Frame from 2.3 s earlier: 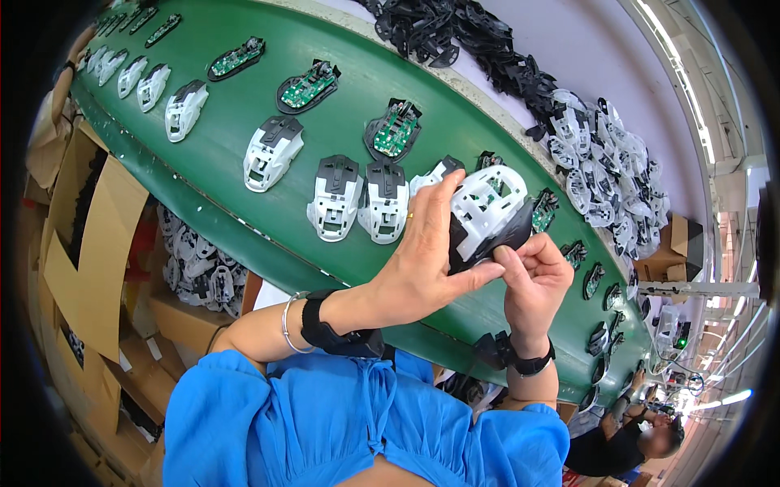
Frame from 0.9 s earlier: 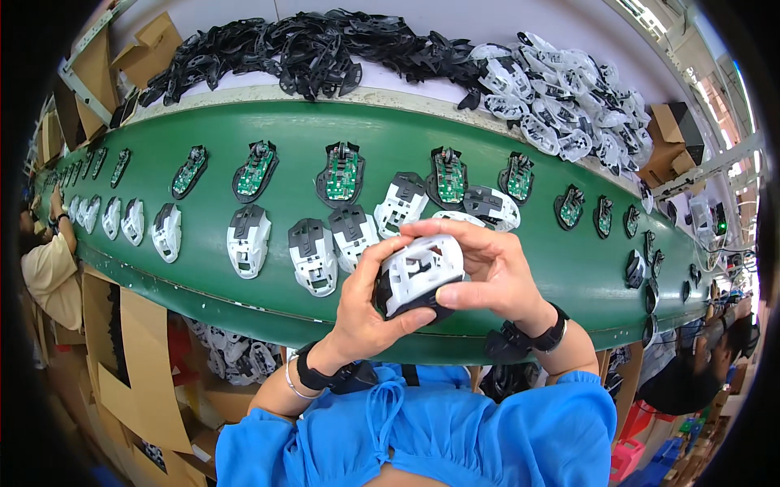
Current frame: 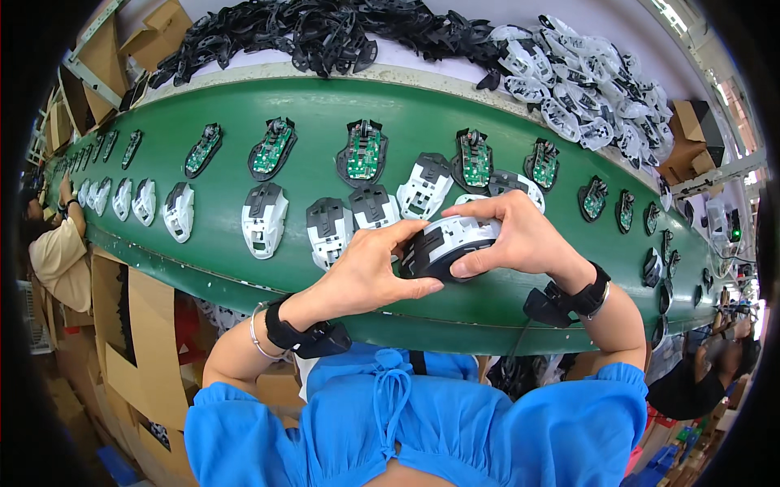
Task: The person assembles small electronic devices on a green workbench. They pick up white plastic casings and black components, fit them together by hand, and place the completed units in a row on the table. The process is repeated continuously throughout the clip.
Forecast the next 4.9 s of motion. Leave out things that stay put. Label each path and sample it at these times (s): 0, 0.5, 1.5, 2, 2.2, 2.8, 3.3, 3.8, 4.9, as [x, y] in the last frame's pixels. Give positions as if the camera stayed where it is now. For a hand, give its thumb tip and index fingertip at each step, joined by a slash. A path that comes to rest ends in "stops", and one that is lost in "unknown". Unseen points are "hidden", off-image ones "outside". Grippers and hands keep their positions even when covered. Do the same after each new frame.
white and black mouse shell: [448, 245] [549, 216] [602, 243] stops
white and black mouse shell: [518, 189] [518, 189] [436, 213] [420, 206] [449, 211] [386, 147] [364, 138] [356, 131] [348, 135]
white and black mouse shell: [470, 202] [470, 202] [380, 204] [330, 182] stops
white and black mouse shell: hidden [446, 245] [349, 227] [294, 209] stops
white and black mouse shell: [424, 186] [424, 186] [336, 162] [314, 145] stops
white and black mouse shell: [375, 211] [375, 211] [270, 204] [256, 202] stops
white and black mouse shell: [329, 233] [329, 233] [236, 228] [223, 225] stops
white and black mouse shell: [263, 219] [263, 219] [206, 222] [195, 226] stops
curved black side panel: [461, 263] [558, 229] hidden hidden hidden hidden hidden hidden hidden
curved black side panel: hidden hidden hidden hidden [488, 87] [481, 127] [430, 157] [427, 142] [410, 168]
left hand: [433, 290]/[424, 228] [456, 280]/[463, 224] [371, 256]/[406, 216] [443, 210]/[418, 161] [462, 252]/[465, 202] [403, 140]/[393, 124] [369, 117]/[376, 111] [408, 166]/[368, 112] [385, 211]/[345, 110]
right hand: [462, 271]/[453, 219] [561, 238]/[568, 211] [435, 223]/[457, 197] [482, 79]/[490, 77] [496, 94]/[500, 95] [489, 134]/[483, 123] [438, 168]/[434, 155] [433, 165]/[441, 151] [393, 179]/[398, 132]

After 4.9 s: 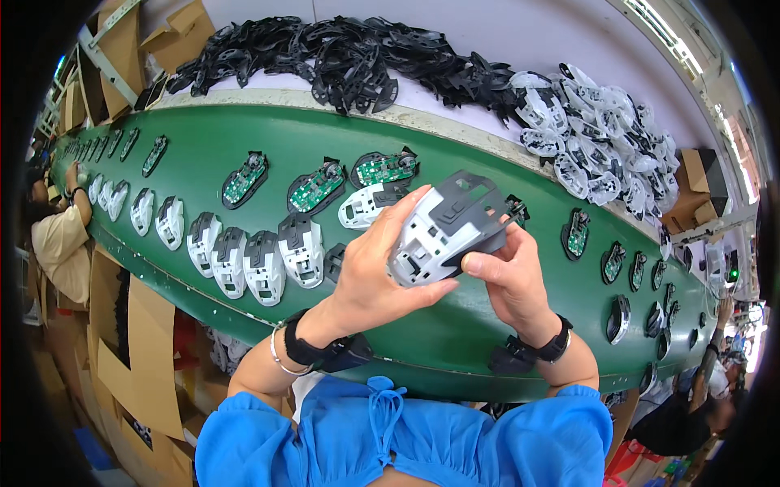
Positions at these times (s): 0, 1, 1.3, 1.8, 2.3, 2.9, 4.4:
white and black mouse shell: [446, 229] [357, 236] [324, 203] [268, 183] [340, 243] [290, 257] [250, 229]
curved black side panel: hidden hidden hidden [381, 90] [427, 189] [450, 165] [376, 273]
left hand: [449, 284]/[423, 186] [371, 203]/[410, 208] [353, 207]/[384, 201] [343, 206]/[344, 178] [399, 290]/[383, 204] [375, 254]/[381, 219] [355, 300]/[334, 197]
right hand: [466, 261]/[464, 210] [401, 258]/[382, 201] [390, 108]/[398, 103] [388, 90]/[388, 92] [427, 179]/[428, 134] [457, 172]/[450, 158] [373, 284]/[386, 189]

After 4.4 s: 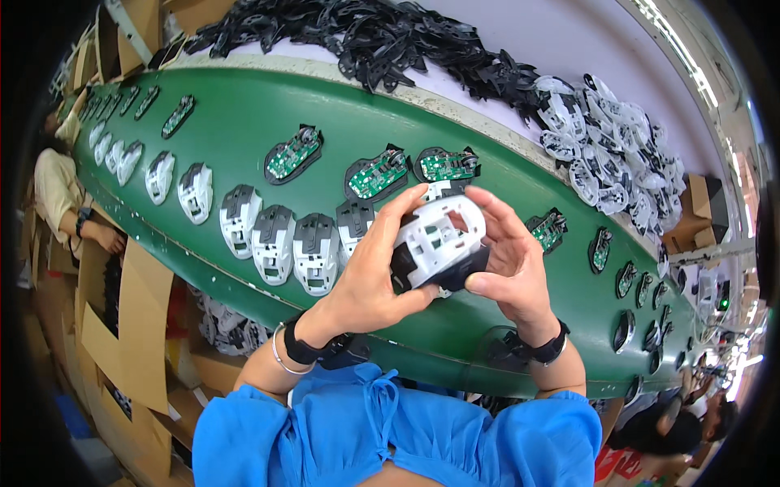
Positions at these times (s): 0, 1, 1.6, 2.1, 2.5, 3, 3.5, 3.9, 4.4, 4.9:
white and black mouse shell: [439, 241] [441, 260] [440, 263] [548, 279] [586, 333] [601, 339] stops
white and black mouse shell: [473, 262] [473, 262] [473, 262] [473, 262] [473, 262] [473, 262] [483, 267] [472, 265] [460, 265] [383, 226]
white and black mouse shell: hidden hidden hidden [427, 273] [413, 267] [383, 245] [380, 226] [380, 226] [380, 226] hidden
white and black mouse shell: [444, 192] [444, 192] [444, 192] [444, 192] [444, 192] [426, 202] stops
curved black side panel: [461, 270] [441, 281] [436, 280] [542, 288] hidden hidden hidden hidden hidden hidden
left hand: [431, 292]/[424, 193] [430, 307]/[422, 229] [415, 304]/[413, 242] [439, 317]/[457, 252] [463, 311]/[497, 243] [381, 279]/[416, 250] [450, 290]/[484, 256] [445, 275]/[472, 252] [441, 288]/[446, 230] [377, 236]/[383, 199]
right hand: [464, 281]/[472, 192] [470, 253]/[459, 210] [440, 290]/[437, 235] [543, 300]/[563, 270] [581, 312]/[604, 286] [468, 92]/[479, 64] [478, 115]/[486, 90] [492, 113]/[492, 100] [515, 118]/[511, 106] [490, 103]/[489, 101]

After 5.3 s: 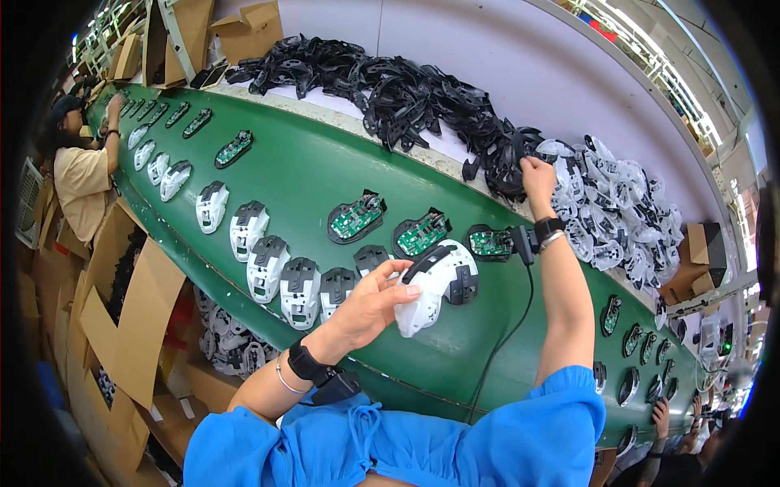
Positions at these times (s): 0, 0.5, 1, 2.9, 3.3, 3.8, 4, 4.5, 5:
white and black mouse shell: [423, 290] [384, 269] [363, 285] [360, 273] [348, 259] [313, 204] [299, 194] [287, 182] [281, 188]
curved black side panel: hidden [479, 257] [438, 282] [403, 341] [390, 326] hidden hidden hidden hidden
left hand: [414, 291]/[416, 267] [403, 269]/[403, 235] [396, 279]/[400, 241] [368, 357]/[386, 287] [370, 342]/[388, 268] [333, 214]/[369, 222] [327, 228]/[362, 223] [317, 229]/[350, 217] [337, 257]/[346, 205]
right hand: [521, 161]/[523, 158] [490, 266]/[478, 249] [443, 299]/[443, 272] [418, 351]/[414, 258] [395, 328]/[411, 248] [368, 231]/[360, 186] [446, 199]/[453, 182] [369, 139]/[386, 136] [428, 143]/[428, 149]

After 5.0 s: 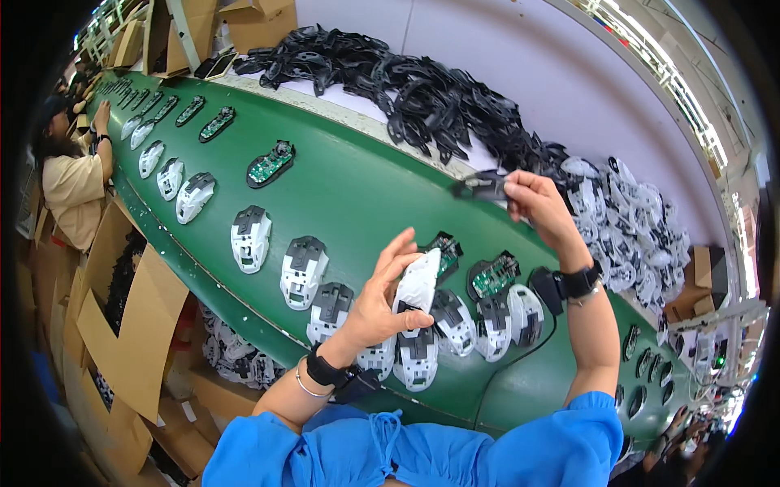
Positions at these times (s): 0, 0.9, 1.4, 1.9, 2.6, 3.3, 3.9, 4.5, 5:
white and black mouse shell: [416, 290] [439, 356] [441, 356] [424, 349] [423, 343] [435, 336] [434, 395] [458, 370] [469, 386]
curved black side panel: [483, 186] [519, 294] [493, 338] [491, 335] [487, 337] [479, 335] [426, 408] [455, 374] [465, 391]
left hand: [435, 324]/[428, 255] [440, 346]/[444, 311] [449, 345]/[440, 294] [451, 341]/[427, 286] [460, 343]/[426, 283] [454, 360]/[428, 285] [432, 416]/[431, 343] [439, 395]/[437, 334] [448, 408]/[458, 353]
right hand: [505, 186]/[503, 192] [533, 290]/[523, 272] [492, 353]/[497, 320] [489, 341]/[495, 317] [488, 341]/[495, 317] [466, 351]/[495, 289] [444, 411]/[453, 343] [462, 390]/[458, 334] [469, 399]/[467, 348]

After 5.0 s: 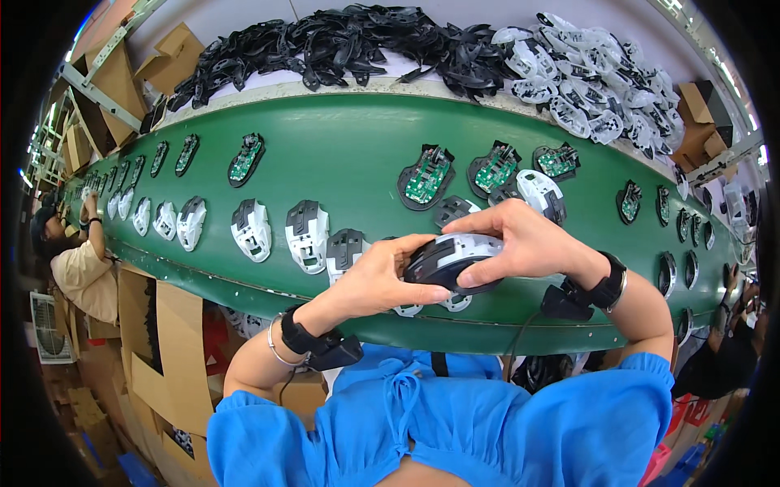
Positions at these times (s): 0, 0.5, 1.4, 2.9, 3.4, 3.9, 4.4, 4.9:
white and black mouse shell: [453, 262] [626, 266] [629, 272] stops
white and black mouse shell: [503, 198] [503, 198] [402, 234] [372, 242] stops
white and black mouse shell: [541, 196] [541, 196] [448, 231] [431, 247] [395, 220] [362, 236] [356, 240] [303, 212]
white and black mouse shell: [456, 213] [456, 213] [359, 240] [324, 229] stops
white and black mouse shell: [456, 300] [457, 281] [321, 176] stops
curved black side panel: hidden hidden hidden [481, 266] [498, 205] [453, 228] [463, 221] [425, 259]
left hand: [448, 298]/[447, 244] [454, 320]/[486, 285] [427, 314]/[456, 262] [437, 272]/[421, 224] [400, 209]/[407, 193] [390, 211]/[397, 193] [391, 265]/[405, 197] [351, 206]/[379, 181]
right hand: [470, 283]/[451, 232] [624, 276]/[641, 261] [467, 279]/[457, 235] [494, 266]/[504, 265] [506, 219]/[499, 212] [470, 245]/[448, 218] [474, 235]/[445, 198] [428, 282]/[421, 238]

